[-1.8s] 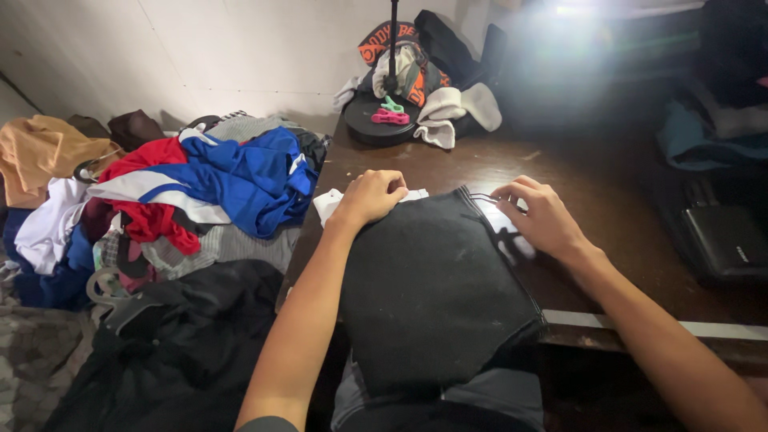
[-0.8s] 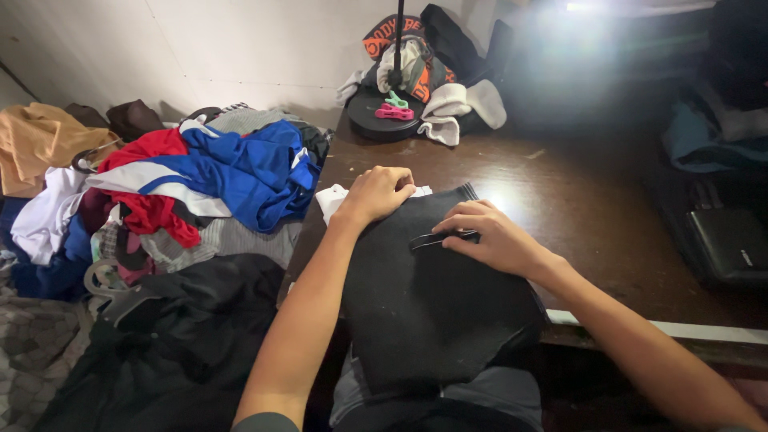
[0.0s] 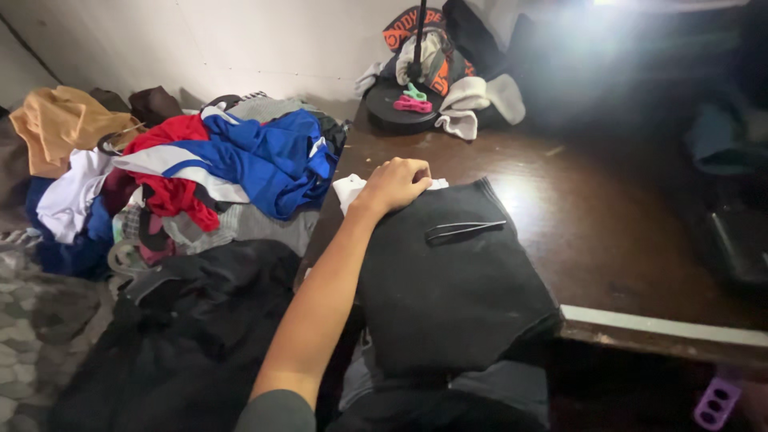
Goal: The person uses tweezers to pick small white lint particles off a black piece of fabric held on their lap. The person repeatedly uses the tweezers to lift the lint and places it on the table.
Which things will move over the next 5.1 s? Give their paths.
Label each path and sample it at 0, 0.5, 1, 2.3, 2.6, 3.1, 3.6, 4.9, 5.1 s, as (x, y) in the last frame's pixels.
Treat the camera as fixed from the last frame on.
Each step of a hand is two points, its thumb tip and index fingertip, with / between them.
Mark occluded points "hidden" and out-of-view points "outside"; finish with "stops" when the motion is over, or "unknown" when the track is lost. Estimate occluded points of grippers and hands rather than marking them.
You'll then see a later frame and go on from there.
metal tweezers: (466, 229) (466, 229) (466, 229) (508, 206) (504, 219) (488, 260) (491, 258) hidden hidden
left hand: (428, 183)/(424, 181) (427, 183)/(423, 182) (428, 186)/(426, 182) (427, 182)/(421, 180) (435, 190)/(419, 187) (430, 195)/(416, 191) (431, 196)/(417, 192) (411, 185)/(408, 183) (411, 186)/(408, 184)
right hand: (535, 171)/(532, 145) (556, 167)/(556, 139) (560, 165)/(560, 135) (503, 205)/(500, 200) (513, 227)/(497, 215) (490, 266)/(482, 256) (494, 261)/(488, 255) (446, 147)/(446, 116) (448, 142)/(444, 127)

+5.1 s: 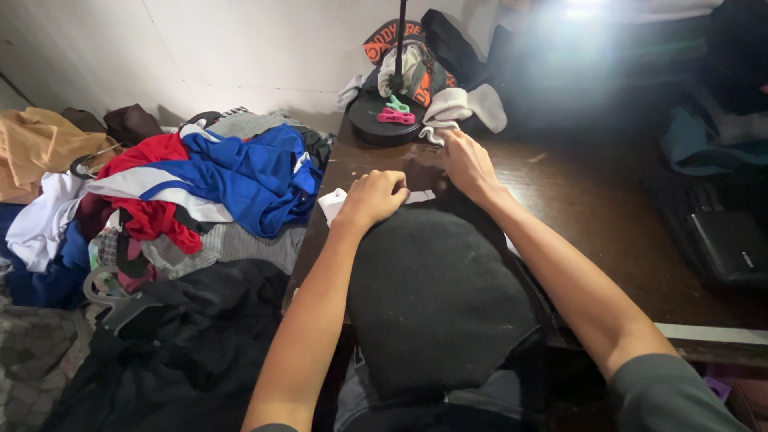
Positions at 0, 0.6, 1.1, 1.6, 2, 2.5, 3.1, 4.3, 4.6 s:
metal tweezers: hidden (452, 200) (443, 209) (435, 254) (435, 254) (443, 243) (440, 252) (430, 166) (428, 150)
left hand: (406, 192)/(403, 190) (407, 192)/(402, 189) (406, 189)/(399, 186) (404, 191)/(398, 190) (404, 189)/(398, 188) (404, 189)/(398, 188) (404, 189)/(398, 189) (400, 181)/(397, 173) (400, 186)/(398, 180)
right hand: (443, 149)/(439, 133) (452, 204)/(448, 195) (446, 214)/(438, 204) (439, 257)/(434, 250) (439, 256)/(436, 250) (445, 246)/(443, 242) (441, 256)/(439, 250) (433, 145)/(435, 143) (430, 148)/(434, 146)

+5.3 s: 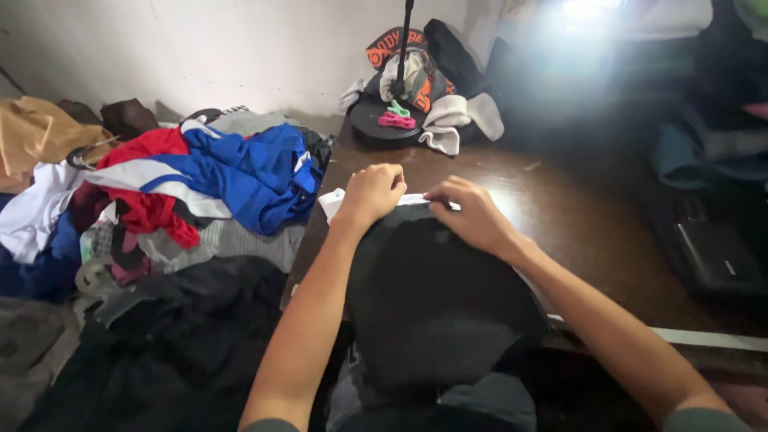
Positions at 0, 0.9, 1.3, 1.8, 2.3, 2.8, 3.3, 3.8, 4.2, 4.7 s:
metal tweezers: (437, 200) (453, 209) (432, 273) (427, 274) (432, 269) (428, 273) (428, 273) (426, 274) (430, 271) (442, 237)
black folded fabric: (437, 290) (441, 273) (442, 276) stops
left hand: (401, 185)/(398, 184) (411, 196)/(398, 192) stops
right hand: (434, 207)/(431, 198) (450, 216)/(446, 206) (441, 278)/(428, 269) (434, 274)/(423, 271) (439, 267)/(429, 263) (436, 270)/(427, 268) (436, 271)/(428, 267) (436, 272)/(426, 269) (438, 269)/(429, 266) (446, 237)/(440, 233)

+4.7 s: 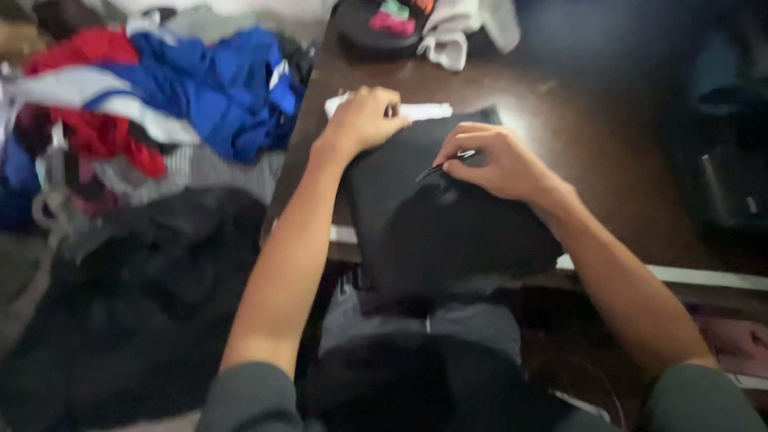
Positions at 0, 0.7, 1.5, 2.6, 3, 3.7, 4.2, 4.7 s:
metal tweezers: (444, 164) (429, 57) (435, 53) (435, 56) (453, 95) (457, 188) (450, 189) (475, 148)
right hand: (448, 165)/(442, 160) (437, 56)/(440, 55) (442, 56)/(441, 53) (438, 64)/(435, 55) (456, 96)/(450, 86) (463, 194)/(447, 185) (455, 192)/(444, 188) (469, 154)/(459, 143)

